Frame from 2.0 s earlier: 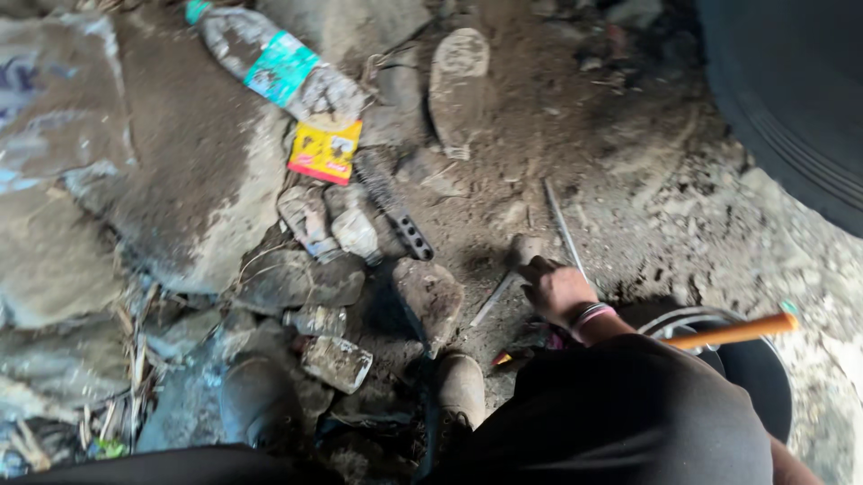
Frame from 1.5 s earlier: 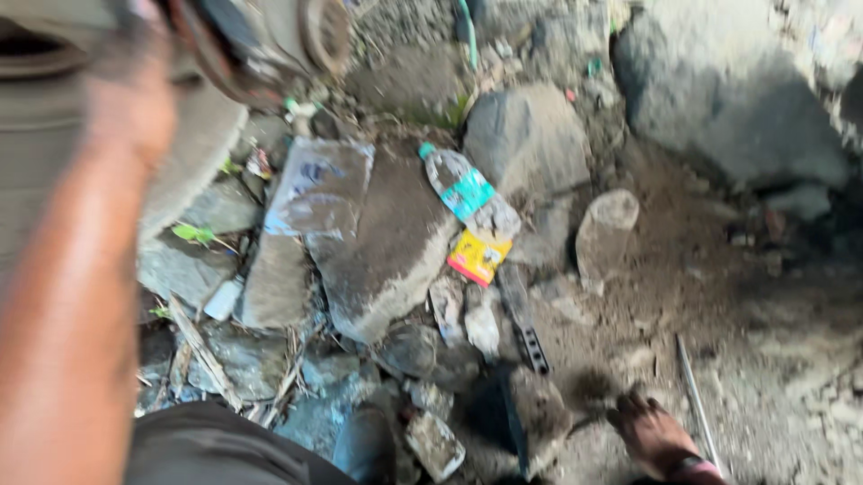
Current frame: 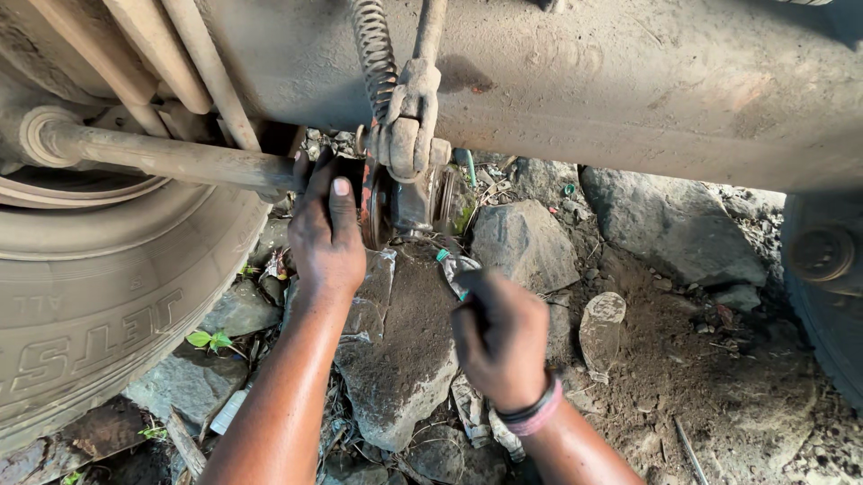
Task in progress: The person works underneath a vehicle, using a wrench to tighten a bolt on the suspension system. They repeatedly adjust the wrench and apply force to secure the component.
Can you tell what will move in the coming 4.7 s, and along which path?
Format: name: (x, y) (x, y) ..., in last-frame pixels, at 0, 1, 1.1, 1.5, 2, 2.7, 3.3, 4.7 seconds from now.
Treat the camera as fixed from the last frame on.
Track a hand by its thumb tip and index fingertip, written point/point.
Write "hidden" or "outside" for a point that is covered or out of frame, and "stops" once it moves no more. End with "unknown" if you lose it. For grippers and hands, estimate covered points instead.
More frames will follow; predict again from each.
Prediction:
flat metal scraper blade: (469, 296) (471, 221) (474, 223) (488, 203) (481, 185) (465, 163) (474, 162) (479, 221)
right hand: (470, 298)/(460, 279) (464, 231)/(455, 217) (457, 230)/(453, 216) (495, 202)/(480, 203) (479, 172)/(487, 190) (454, 160)/(462, 169) (469, 154)/(473, 161) (472, 227)/(471, 228)

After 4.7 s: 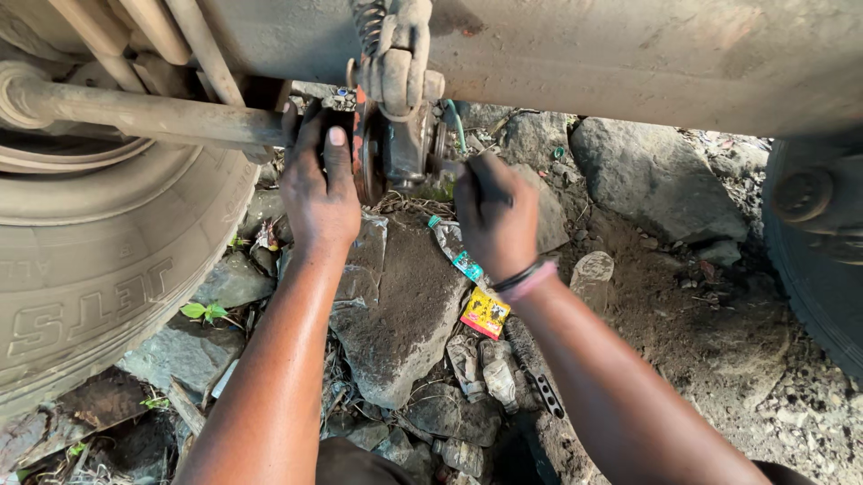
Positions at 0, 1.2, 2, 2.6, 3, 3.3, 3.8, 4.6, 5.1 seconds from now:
flat metal scraper blade: (472, 174) (489, 169) (469, 213) (498, 165) (500, 161) (507, 138) (508, 111) (511, 160) (507, 161)
right hand: (466, 181)/(464, 183) (478, 151)/(471, 169) (451, 197)/(456, 203) (488, 157)/(483, 161) (492, 155)/(485, 157) (491, 141)/(492, 141) (490, 111)/(489, 125) (500, 151)/(491, 156) (496, 152)/(487, 156)

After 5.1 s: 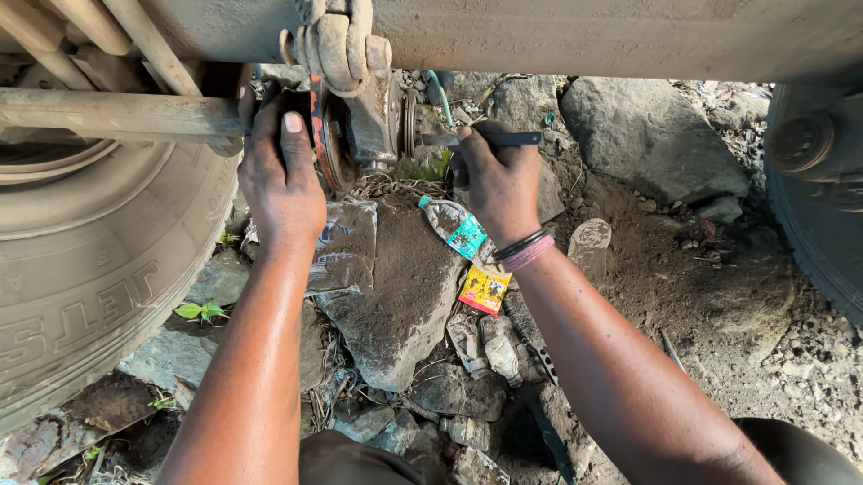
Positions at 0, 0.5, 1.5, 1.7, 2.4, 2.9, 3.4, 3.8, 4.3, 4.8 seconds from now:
flat metal scraper blade: (481, 139) (479, 141) (479, 157) (462, 157) (393, 207) (388, 203) (381, 217) (376, 221) (387, 203) (410, 191)
right hand: (469, 130)/(461, 136) (464, 133)/(459, 141) (464, 144)/(458, 153) (468, 142)/(457, 151) (378, 199)/(379, 195) (374, 199)/(373, 185) (373, 212)/(364, 188) (366, 203)/(357, 182) (366, 196)/(365, 193) (386, 187)/(384, 189)

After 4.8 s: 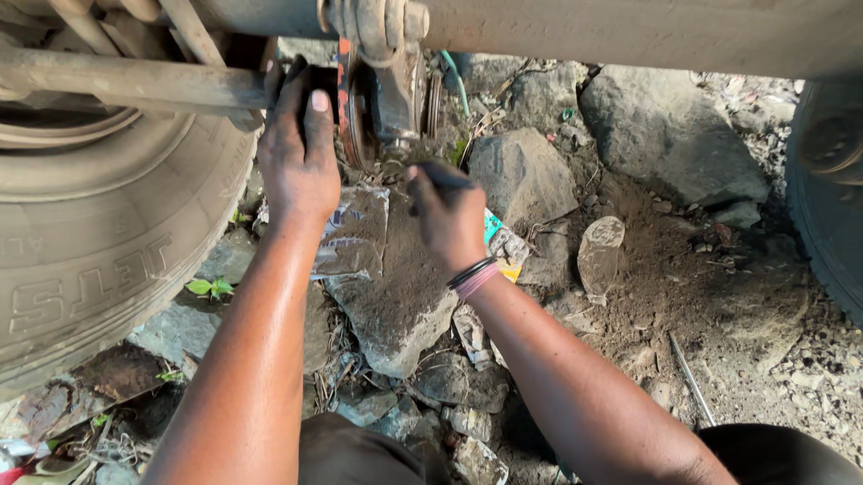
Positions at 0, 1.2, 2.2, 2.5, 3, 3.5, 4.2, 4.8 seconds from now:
flat metal scraper blade: (434, 175) (402, 174) (401, 185) (409, 189) (424, 167) (431, 168) (423, 184) (420, 188)
right hand: (410, 170)/(408, 173) (405, 162)/(390, 173) (403, 170)/(396, 184) (399, 175)/(394, 187) (420, 160)/(413, 176) (398, 156)/(389, 168) (388, 164)/(381, 166) (382, 171)/(375, 182)

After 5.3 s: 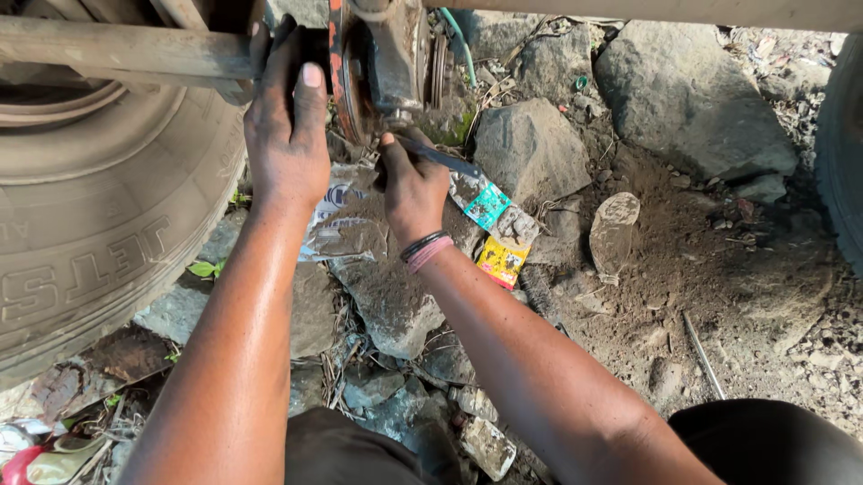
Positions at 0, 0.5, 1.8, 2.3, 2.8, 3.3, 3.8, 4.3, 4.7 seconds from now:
flat metal scraper blade: (426, 152) (447, 137) (491, 252) (528, 222) (492, 219) (449, 208) (450, 213) (434, 201) (453, 190)
right hand: (388, 133)/(383, 132) (410, 123)/(398, 132) (466, 268)/(457, 250) (486, 205)/(487, 198) (463, 188)/(465, 183) (438, 183)/(439, 178) (433, 180)/(432, 171) (414, 166)/(418, 165) (427, 161)/(433, 171)

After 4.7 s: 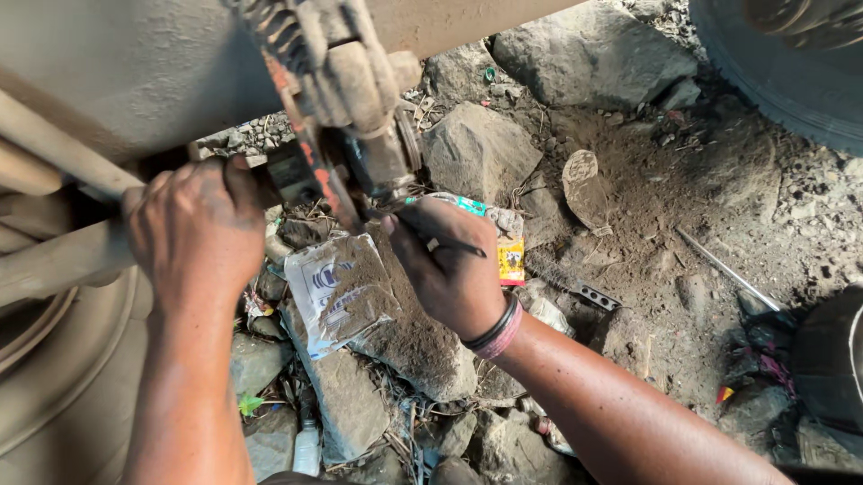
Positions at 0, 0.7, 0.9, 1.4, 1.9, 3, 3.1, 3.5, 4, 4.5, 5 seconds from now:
flat metal scraper blade: (429, 234) (418, 231) (428, 240) (426, 243) (428, 221) (382, 204) (387, 210) (394, 227) (404, 224) (404, 242) (429, 253)
left hand: (231, 163)/(225, 199) (240, 163)/(239, 183) (235, 162)/(230, 187) (219, 172)/(215, 196) (221, 169)/(216, 194) (221, 173)/(213, 199) (218, 173)/(212, 199) (214, 173)/(211, 196) (223, 176)/(218, 196) stops
right hand: (391, 220)/(400, 226) (387, 218)/(395, 217) (392, 212)/(397, 215) (385, 224)/(387, 219) (407, 214)/(397, 218) (389, 197)/(384, 214) (387, 199)/(385, 218) (392, 216)/(391, 235) (412, 214)/(408, 236) (382, 228)/(396, 236) (388, 225)/(407, 241)

